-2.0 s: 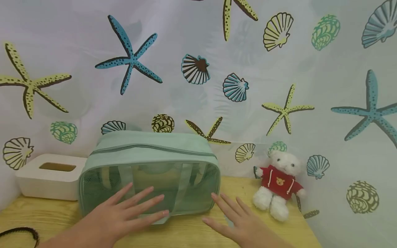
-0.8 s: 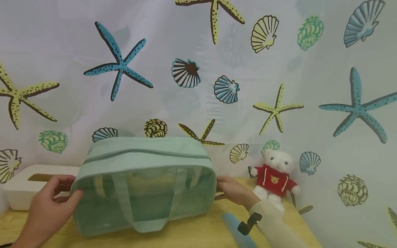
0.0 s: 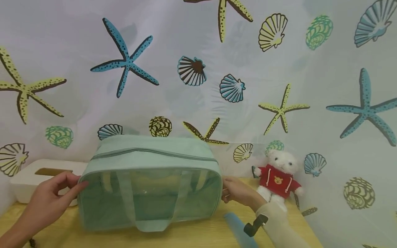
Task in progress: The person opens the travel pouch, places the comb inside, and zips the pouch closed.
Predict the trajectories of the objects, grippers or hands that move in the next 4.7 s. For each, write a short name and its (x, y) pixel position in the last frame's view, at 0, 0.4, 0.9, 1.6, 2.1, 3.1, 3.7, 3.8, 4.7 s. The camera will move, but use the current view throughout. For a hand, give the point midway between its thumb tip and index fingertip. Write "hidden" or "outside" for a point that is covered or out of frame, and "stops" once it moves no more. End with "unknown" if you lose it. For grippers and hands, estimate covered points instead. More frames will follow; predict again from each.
right hand: (203, 178) (205, 176) (209, 173) (213, 164) (212, 161) (208, 159) (205, 156) stops

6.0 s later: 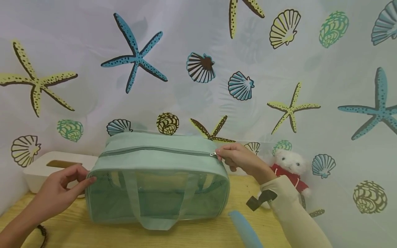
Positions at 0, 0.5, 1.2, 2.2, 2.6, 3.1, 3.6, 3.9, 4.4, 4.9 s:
right hand: (206, 153) (203, 151) (194, 149) (182, 148) (175, 148) (169, 147) (161, 147) (159, 146) (152, 145) (141, 145)

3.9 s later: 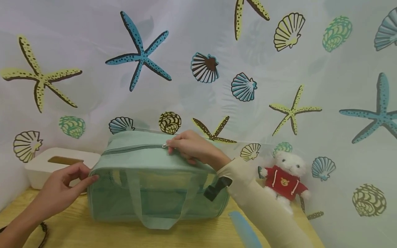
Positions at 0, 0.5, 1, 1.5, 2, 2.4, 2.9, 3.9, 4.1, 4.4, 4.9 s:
left hand: (97, 173) (96, 174) (95, 174) (94, 174) (95, 175) (95, 175) (94, 176) (93, 176) (94, 175) (95, 170) (136, 151)
right hand: (162, 145) (155, 144) (144, 143) (134, 143) (127, 143) (121, 145) (113, 148) (107, 154) (118, 153) (131, 157) (137, 155)

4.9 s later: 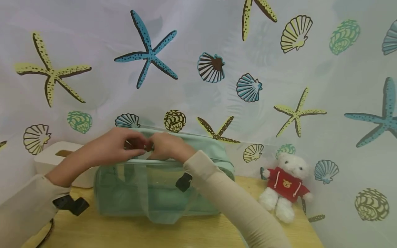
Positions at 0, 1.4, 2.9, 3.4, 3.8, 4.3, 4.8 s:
light blue comb: (245, 232) (245, 232) (247, 230) (238, 229) (228, 228) (207, 225) (204, 153)
right hand: (143, 151) (193, 160) (240, 224) unknown

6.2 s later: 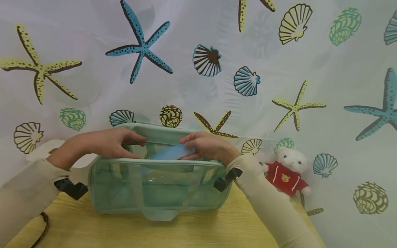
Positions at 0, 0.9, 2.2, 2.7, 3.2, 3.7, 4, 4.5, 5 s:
light blue comb: (172, 156) (167, 161) (168, 175) (168, 184) (166, 189) (170, 188) stops
left hand: (140, 147) (140, 147) (141, 148) (141, 148) (140, 148) (138, 142) (117, 142) (100, 157) (99, 159)
right hand: (174, 142) (176, 145) (176, 151) (176, 153) (182, 153) (169, 149) (153, 145) (127, 147) (121, 144)

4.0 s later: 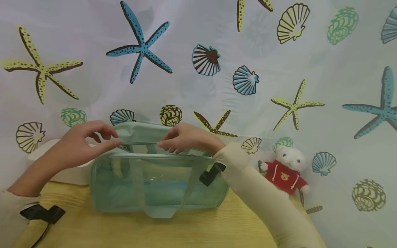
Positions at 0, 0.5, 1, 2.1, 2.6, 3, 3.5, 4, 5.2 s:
left hand: (117, 141) (101, 156) (100, 158) (97, 161) (96, 161) (96, 161) (98, 154) (108, 140) (110, 139)
right hand: (153, 144) (128, 146) (122, 143) (127, 139) (126, 137) (129, 138) (121, 137) (119, 136) (128, 136)

